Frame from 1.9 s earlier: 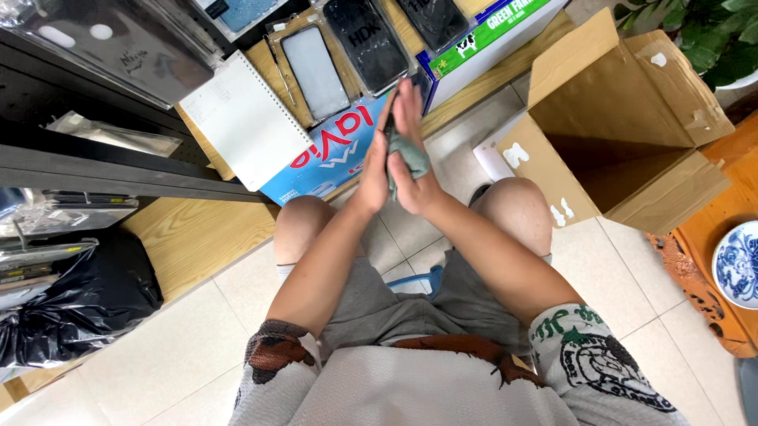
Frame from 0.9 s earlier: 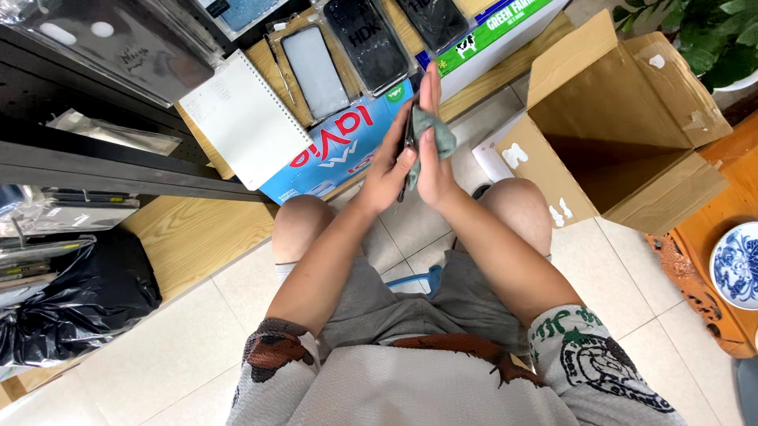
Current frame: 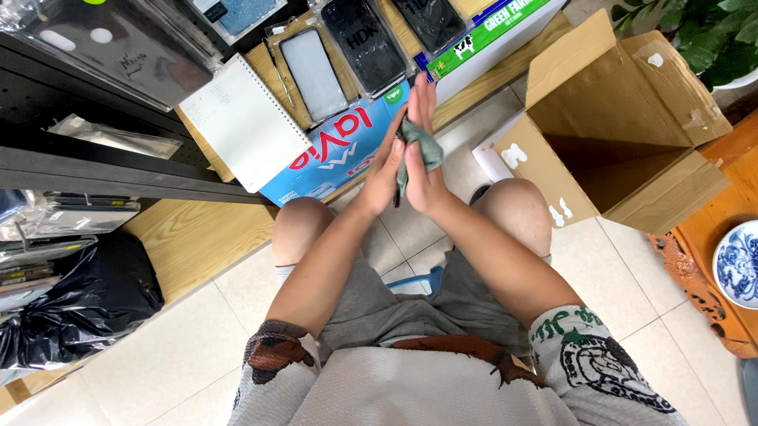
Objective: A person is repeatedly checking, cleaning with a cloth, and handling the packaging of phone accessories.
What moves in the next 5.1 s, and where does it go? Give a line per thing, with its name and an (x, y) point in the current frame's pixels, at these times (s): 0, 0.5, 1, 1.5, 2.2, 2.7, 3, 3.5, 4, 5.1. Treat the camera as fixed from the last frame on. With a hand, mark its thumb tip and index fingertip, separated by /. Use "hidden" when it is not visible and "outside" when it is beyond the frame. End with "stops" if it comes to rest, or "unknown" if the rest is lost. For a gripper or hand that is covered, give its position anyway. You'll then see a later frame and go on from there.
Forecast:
gray-green cleaning cloth: (419, 148) (447, 117) (422, 123) (395, 153) (422, 139) (388, 162) (377, 180) (444, 123) (405, 143) (452, 116)
black phone case in clear plastic sleeve: (399, 160) (423, 141) (389, 120) (370, 118) (404, 142) (375, 124) (365, 124) (412, 165) (389, 165) (377, 157)
left hand: (400, 143)/(405, 107) (448, 189)/(431, 108) (426, 172)/(430, 125) (366, 139)/(359, 88) (394, 145)/(402, 96) (348, 126)/(358, 88) (332, 125)/(346, 74) (418, 155)/(425, 111) (418, 166)/(411, 114) (408, 156)/(431, 147)
right hand: (413, 143)/(414, 87) (454, 98)/(422, 78) (436, 96)/(387, 89) (399, 154)/(378, 106) (417, 137)/(416, 85) (380, 172)/(369, 115) (369, 188)/(353, 142) (445, 126)/(453, 64) (396, 153)/(384, 105) (416, 107)/(410, 118)

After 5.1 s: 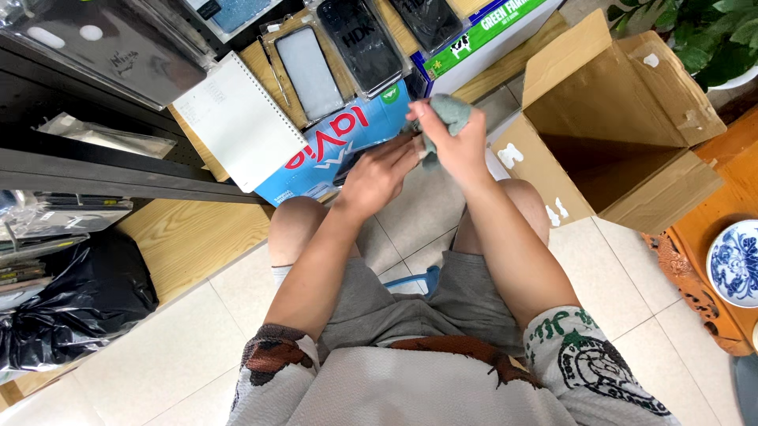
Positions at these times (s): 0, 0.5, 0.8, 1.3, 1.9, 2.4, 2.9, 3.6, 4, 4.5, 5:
gray-green cleaning cloth: (449, 116) (427, 135) (425, 136) (449, 111) (448, 117) (437, 119) (385, 163) (439, 127) (387, 167) (432, 129) (422, 126)
black phone case in clear plastic sleeve: (373, 156) (397, 153) (392, 156) (400, 142) (406, 157) (391, 157) (372, 150) (418, 148) (371, 149) (409, 161) (397, 149)
left hand: (404, 156)/(428, 147) (408, 153)/(397, 95) (406, 166)/(415, 148) (399, 145)/(405, 97) (406, 165)/(426, 134) (400, 129)/(366, 94) (364, 122)/(369, 93) (414, 140)/(419, 100) (372, 126)/(381, 95) (407, 140)/(416, 109) (367, 129)/(389, 90)
right hand: (413, 106)/(407, 117) (408, 122)/(402, 91) (403, 127)/(398, 88) (464, 86)/(446, 63) (438, 100)/(424, 67) (429, 96)/(401, 84) (369, 163)/(362, 116) (430, 116)/(435, 69) (380, 166)/(372, 113) (426, 124)/(434, 74) (444, 123)/(447, 74)

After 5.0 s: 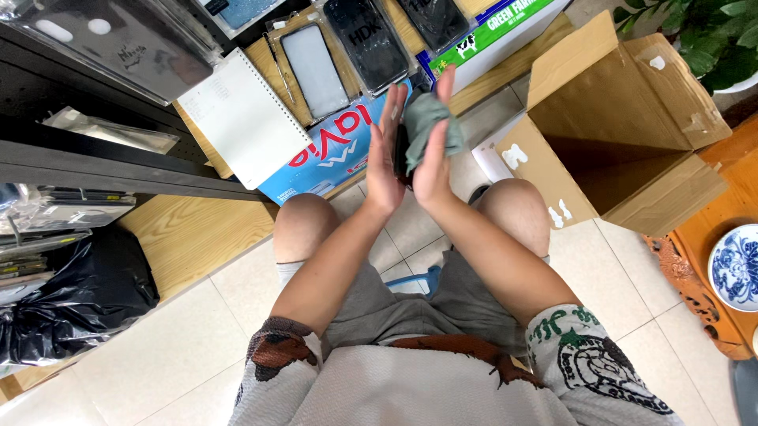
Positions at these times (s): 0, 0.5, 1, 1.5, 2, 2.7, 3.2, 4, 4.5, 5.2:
gray-green cleaning cloth: (428, 125) (409, 145) (396, 166) (407, 141) (419, 124) (387, 172) (420, 129) (386, 166) (427, 124) (425, 122)
black phone case in clear plastic sleeve: (402, 148) (389, 154) (372, 172) (367, 176) (373, 167) (374, 160) (369, 167) (371, 160) (374, 166) (394, 150)
left hand: (372, 127)/(394, 88) (362, 129)/(361, 86) (390, 142)/(376, 130) (341, 127)/(393, 112) (340, 129)/(405, 114) (385, 141)/(366, 134) (391, 134)/(370, 128) (388, 133)/(363, 127) (332, 133)/(408, 126) (406, 135)/(372, 80)
right hand: (450, 122)/(454, 74) (407, 141)/(395, 104) (388, 193)/(370, 142) (384, 184)/(365, 128) (410, 142)/(406, 91) (382, 192)/(362, 142) (416, 147)/(403, 101) (381, 184)/(364, 132) (425, 135)/(408, 96) (411, 116)/(385, 120)

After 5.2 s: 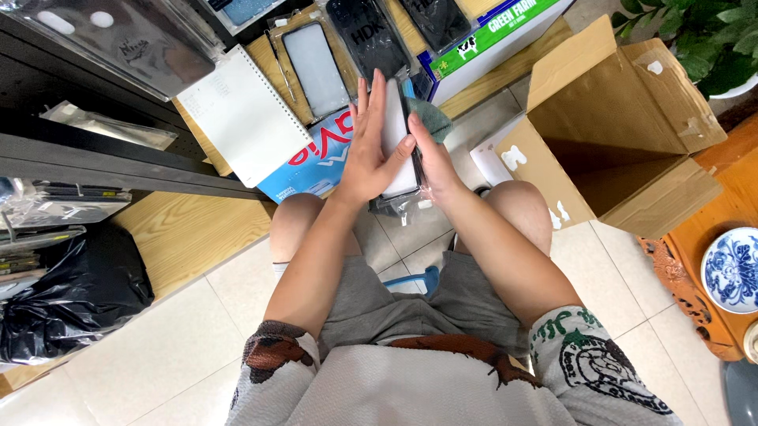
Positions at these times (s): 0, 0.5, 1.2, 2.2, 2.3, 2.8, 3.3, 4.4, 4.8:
gray-green cleaning cloth: (429, 121) (450, 114) (445, 118) (425, 139) (418, 136) (430, 138) (400, 148) (426, 119) (404, 146)
black phone case in clear plastic sleeve: (398, 148) (397, 129) (424, 120) (405, 134) (399, 134) (412, 138) (390, 140) (379, 167) (369, 176)
left hand: (410, 134)/(378, 77) (395, 125)/(383, 95) (388, 119)/(426, 116) (396, 138)/(394, 86) (388, 138)/(388, 88) (406, 138)/(402, 85) (373, 132)/(389, 97) (396, 129)/(393, 113) (411, 116)/(389, 104)
right hand: (416, 114)/(388, 118) (413, 109)/(424, 95) (473, 114)/(452, 68) (424, 150)/(413, 101) (418, 149)/(407, 99) (415, 159)/(405, 106) (381, 193)/(363, 141) (420, 130)/(414, 83) (391, 162)/(382, 113)

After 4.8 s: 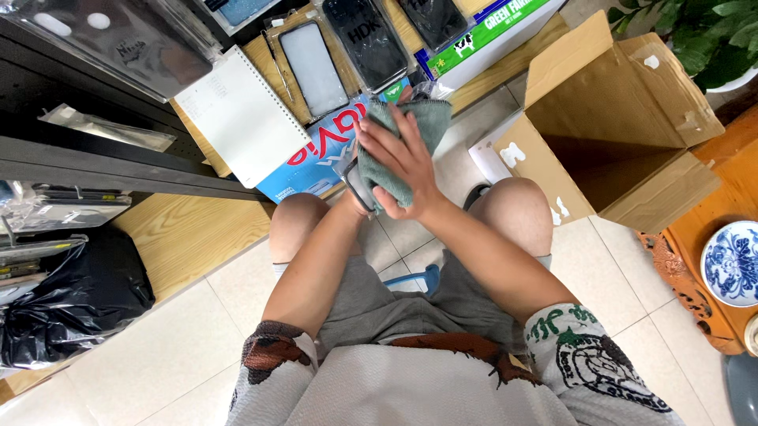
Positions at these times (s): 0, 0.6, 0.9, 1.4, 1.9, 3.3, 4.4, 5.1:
gray-green cleaning cloth: (402, 144) (419, 121) (415, 124) (418, 125) (454, 107) (455, 109) (435, 133) (467, 108)
black phone case in clear plastic sleeve: (367, 175) (377, 170) (387, 189) (399, 194) (417, 186) (418, 179) (407, 179) (401, 165)
left hand: (409, 115)/(386, 103) (405, 142)/(438, 126) (383, 147)/(411, 111) (389, 139)/(411, 109) (444, 185)/(453, 128) (445, 177)/(447, 130) (413, 150)/(425, 108) (406, 137)/(397, 90)
right hand: (389, 160)/(379, 112) (413, 135)/(406, 88) (414, 134)/(405, 87) (412, 131)/(406, 86) (477, 96)/(458, 64) (474, 91)/(452, 76) (422, 123)/(432, 78) (487, 82)/(476, 56)

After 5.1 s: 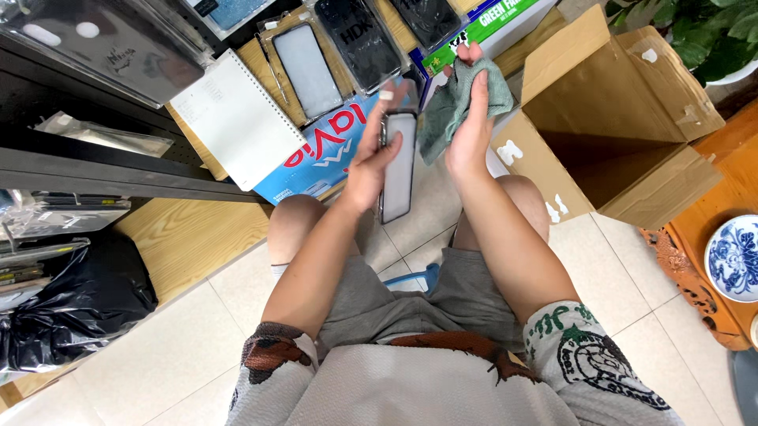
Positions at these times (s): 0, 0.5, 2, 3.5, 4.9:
gray-green cleaning cloth: (462, 104) (404, 140) (376, 147) (460, 111) (456, 101)
black phone case in clear plastic sleeve: (397, 163) (387, 164) (360, 138) (417, 172) (419, 180)
left hand: (401, 135)/(391, 88) (371, 131)/(393, 88) (340, 107)/(354, 72) (397, 125)/(428, 104) (392, 128)/(430, 118)
right hand: (481, 78)/(469, 52) (397, 125)/(401, 78) (363, 160)/(355, 111) (484, 110)/(498, 59) (476, 88)/(489, 46)

